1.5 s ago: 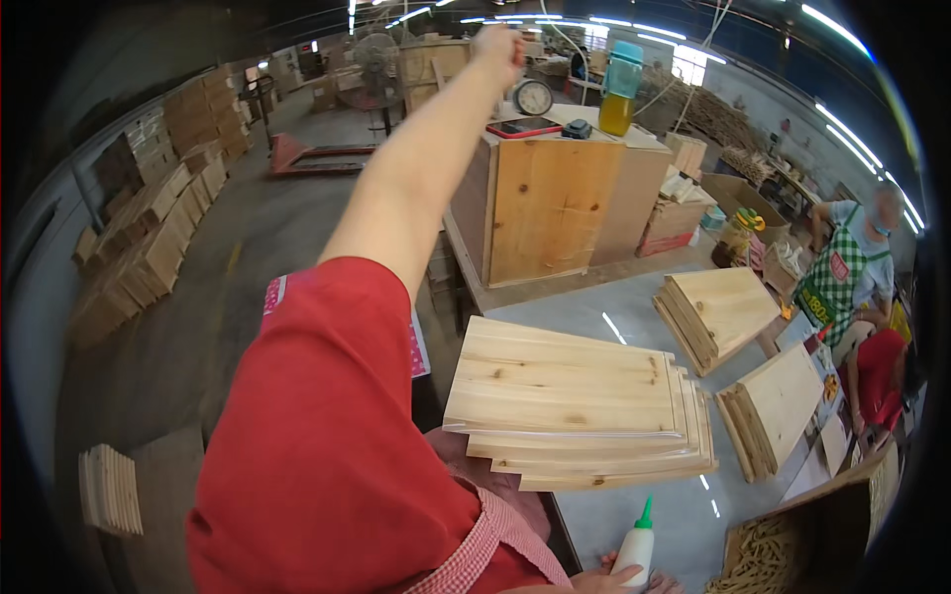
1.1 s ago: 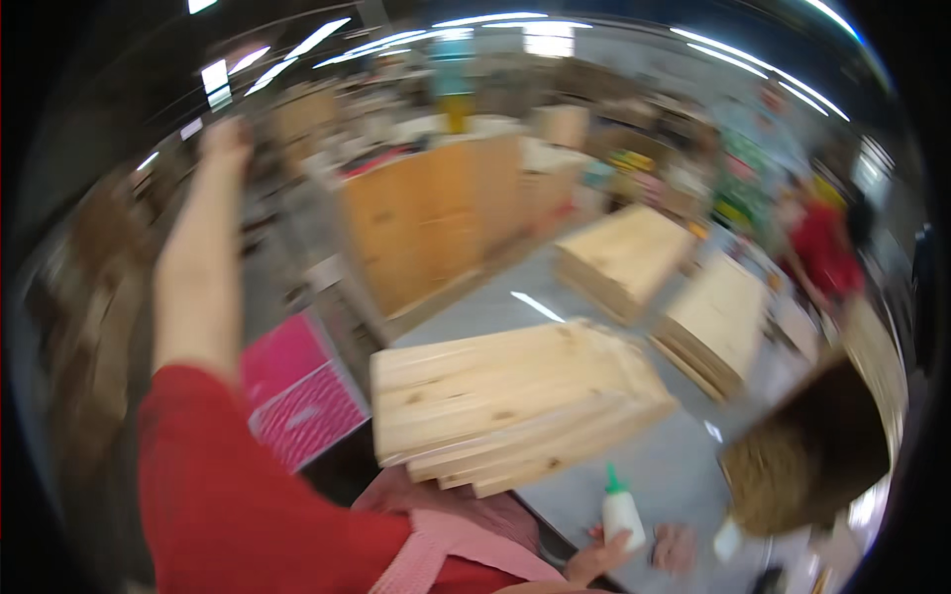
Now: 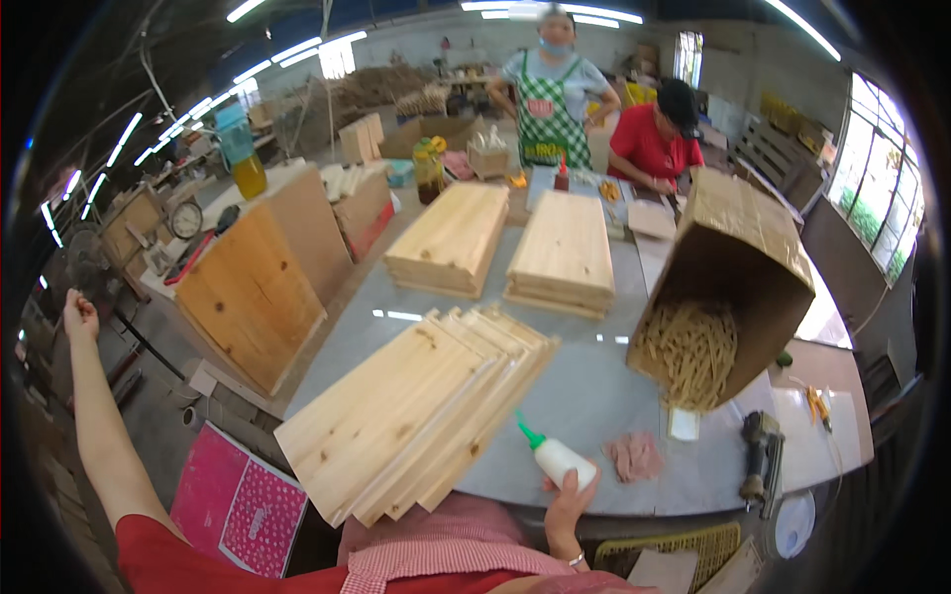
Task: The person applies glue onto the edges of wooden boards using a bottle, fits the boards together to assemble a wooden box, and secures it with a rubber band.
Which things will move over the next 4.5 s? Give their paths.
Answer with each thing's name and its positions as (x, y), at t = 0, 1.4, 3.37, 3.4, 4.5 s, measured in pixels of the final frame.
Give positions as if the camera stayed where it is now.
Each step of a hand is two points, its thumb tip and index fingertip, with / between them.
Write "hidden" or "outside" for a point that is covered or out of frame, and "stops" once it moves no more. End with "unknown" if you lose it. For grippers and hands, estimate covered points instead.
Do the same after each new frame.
left hand: (74, 287)/(73, 286) (293, 226)/(312, 227) (160, 178)/(163, 169) (160, 178)/(163, 170) (327, 352)/(335, 345)

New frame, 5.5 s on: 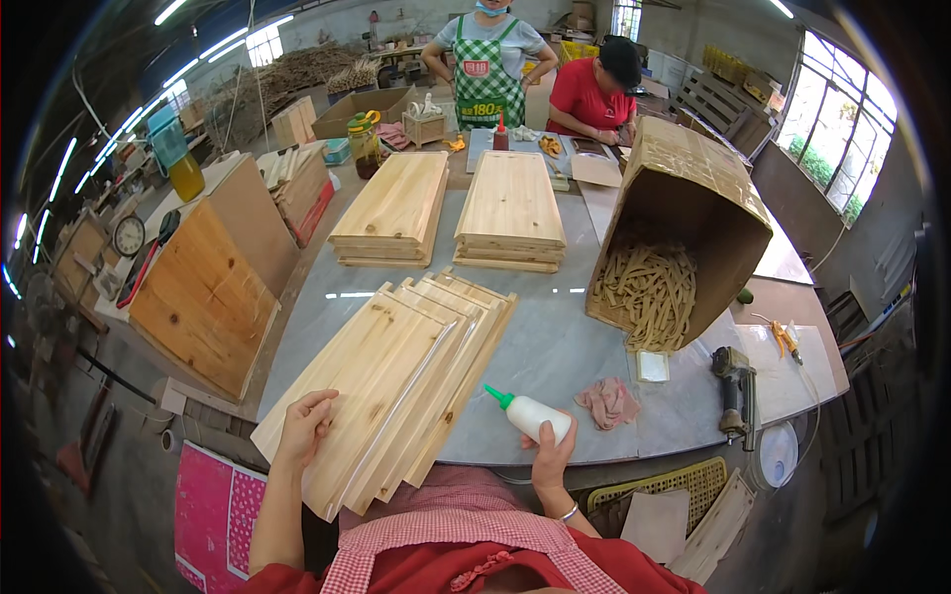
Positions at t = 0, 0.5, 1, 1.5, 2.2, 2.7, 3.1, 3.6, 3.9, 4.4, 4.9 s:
left hand: (329, 403)/(337, 396) (336, 212)/(358, 206) (364, 162)/(384, 168) (361, 216)/(383, 222) (349, 205)/(375, 213) (347, 207)/(374, 213) (342, 203)/(366, 211) (330, 276)/(349, 284) (333, 341)/(348, 345) (342, 343)/(354, 346) (348, 338)/(358, 338)

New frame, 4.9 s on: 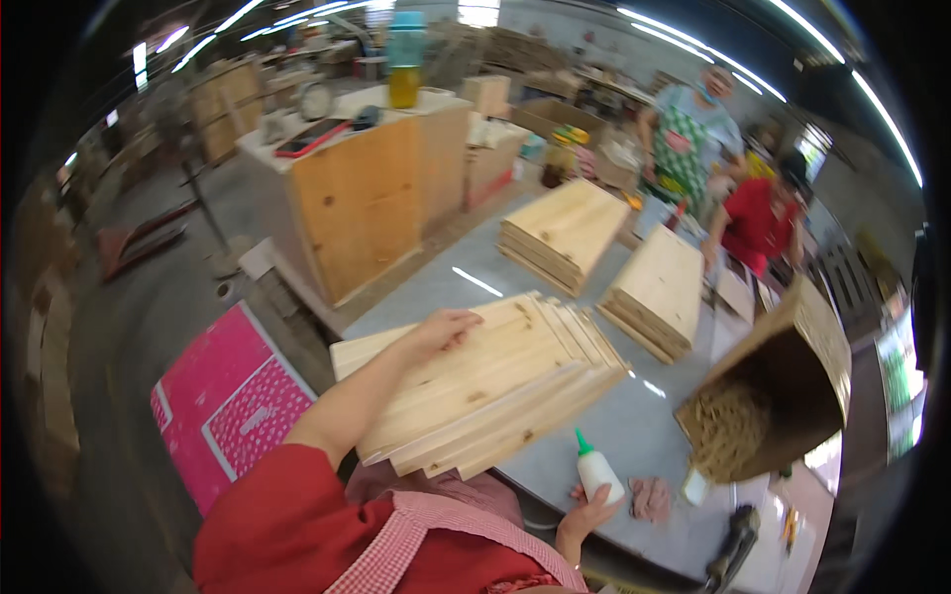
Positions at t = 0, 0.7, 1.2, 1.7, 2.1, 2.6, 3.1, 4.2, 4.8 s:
left hand: (476, 319)/(482, 325) (422, 104)/(431, 102) (455, 346)/(461, 343) (457, 351)/(462, 347) (460, 351)/(464, 348) (461, 265)/(466, 260) (428, 151)/(436, 148) (670, 125)/(670, 122) (549, 297)/(548, 299)

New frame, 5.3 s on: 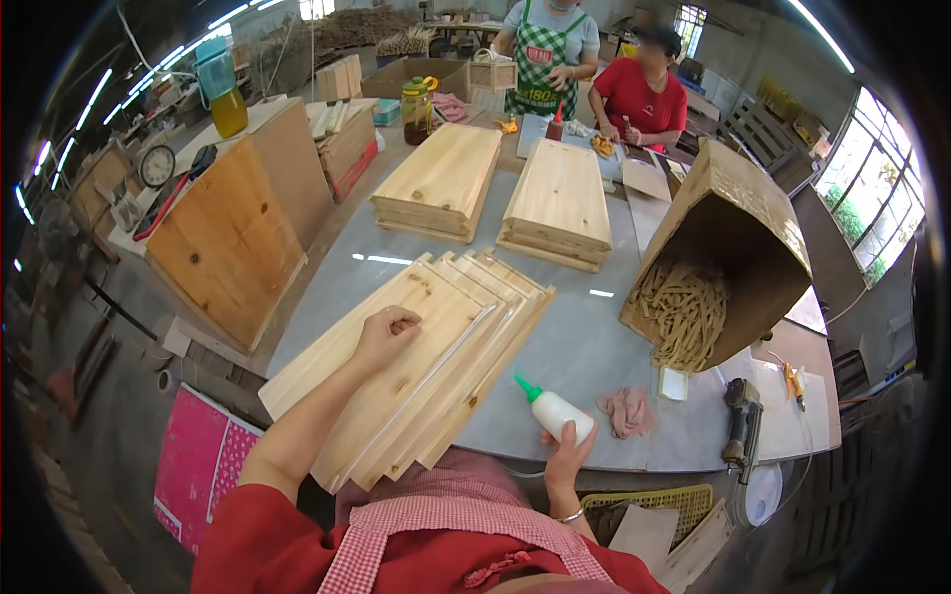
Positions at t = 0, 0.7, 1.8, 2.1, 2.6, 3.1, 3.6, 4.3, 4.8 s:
white glue bottle with green nozzle: (559, 414) (569, 411) (508, 440) (516, 441) (525, 406) (538, 398) (534, 400) (545, 411) (614, 386)
crumpled pink rag: (629, 411) (629, 411) (584, 395) (573, 378) (624, 416) stops
left hand: (416, 329)/(417, 321) (458, 384)/(461, 374) (519, 463)/(509, 433) (520, 472)/(516, 439) (535, 417)/(542, 390) (547, 406)/(555, 398) (558, 418)/(542, 398) (543, 415)/(554, 406) (489, 476)/(504, 465)
right hand: (571, 422)/(577, 413) (589, 419)/(578, 408) (579, 397)/(585, 378) (571, 369)/(574, 361) (569, 424)/(582, 403) (546, 425)/(537, 407) (553, 426)/(536, 414) (565, 432)/(571, 409) (612, 394)/(645, 377)

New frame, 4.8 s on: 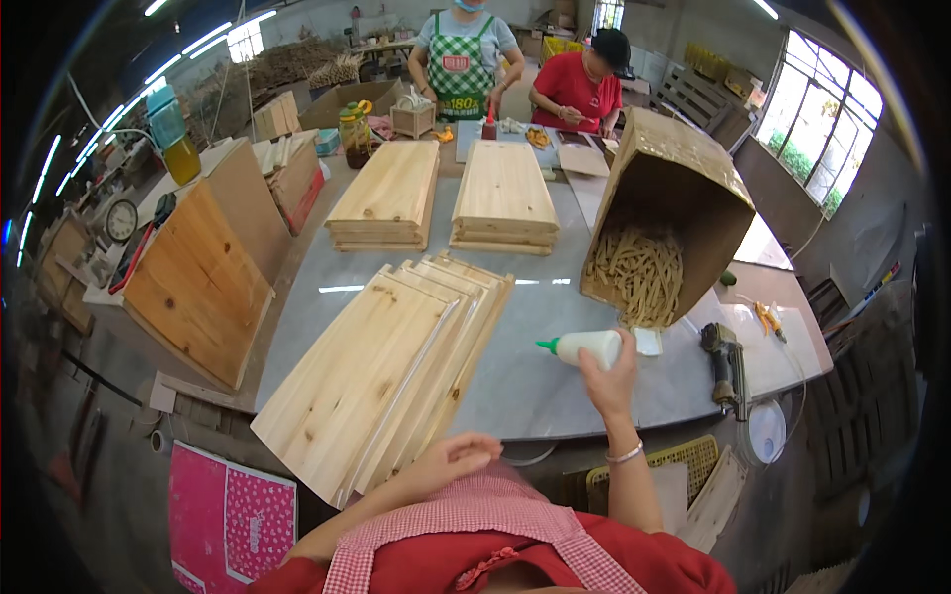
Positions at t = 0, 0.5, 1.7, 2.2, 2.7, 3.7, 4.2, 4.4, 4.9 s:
white glue bottle with green nozzle: (585, 349) (604, 329) (585, 317) (598, 338) (616, 354) (554, 379) (545, 381) (541, 380) (535, 389)
left hand: (486, 458)/(498, 446) (371, 573)/(379, 566) (360, 559)/(373, 549) (357, 106)/(356, 97) (361, 42)/(362, 40) (338, 401)/(335, 406) stops
right hand: (585, 356)/(613, 334) (610, 341)/(628, 323) (604, 337)/(612, 314) (619, 350)/(622, 335) (633, 363)/(632, 348) (575, 384)/(577, 372) (567, 386)/(570, 372) (562, 385)/(565, 371) (560, 394)/(561, 378)

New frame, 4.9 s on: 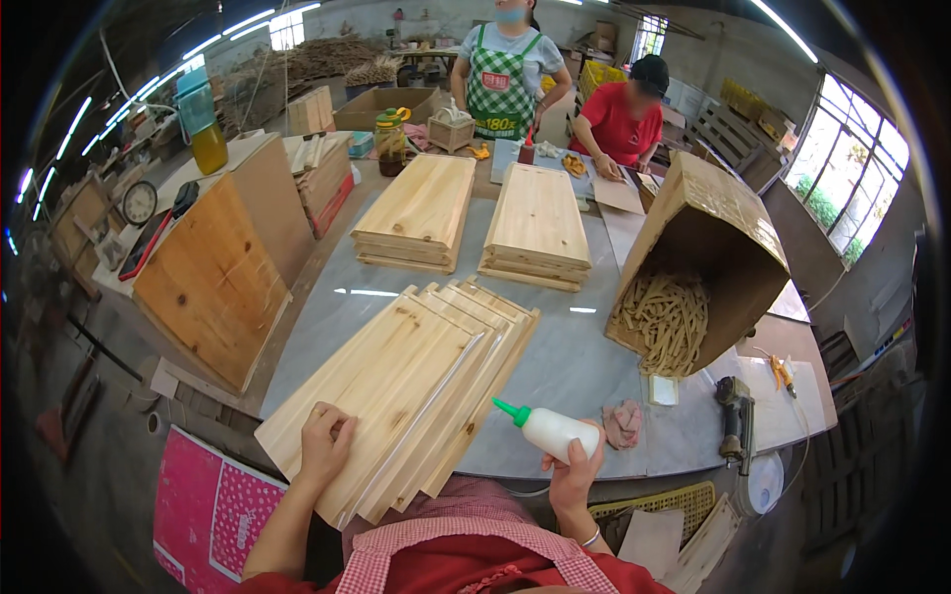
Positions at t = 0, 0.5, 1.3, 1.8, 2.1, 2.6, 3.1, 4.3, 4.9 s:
white glue bottle with green nozzle: (554, 432) (599, 232) (605, 310) (585, 374) (526, 396) (512, 416) (509, 423) (515, 419) (516, 428)
left hand: (352, 421)/(348, 425) (501, 233)/(509, 234) (434, 285)/(441, 281) (401, 405)/(404, 395) (461, 443)/(464, 428) (488, 473)/(492, 453) (490, 482)/(496, 462) (497, 490)/(502, 474) (498, 496)/(502, 483)
right hand: (578, 441)/(580, 423) (611, 235)/(622, 236) (623, 319)/(630, 310) (608, 384)/(608, 371) (551, 406)/(552, 388) (540, 423)/(537, 403) (535, 430)/(532, 411) (543, 428)/(540, 407) (545, 435)/(542, 415)

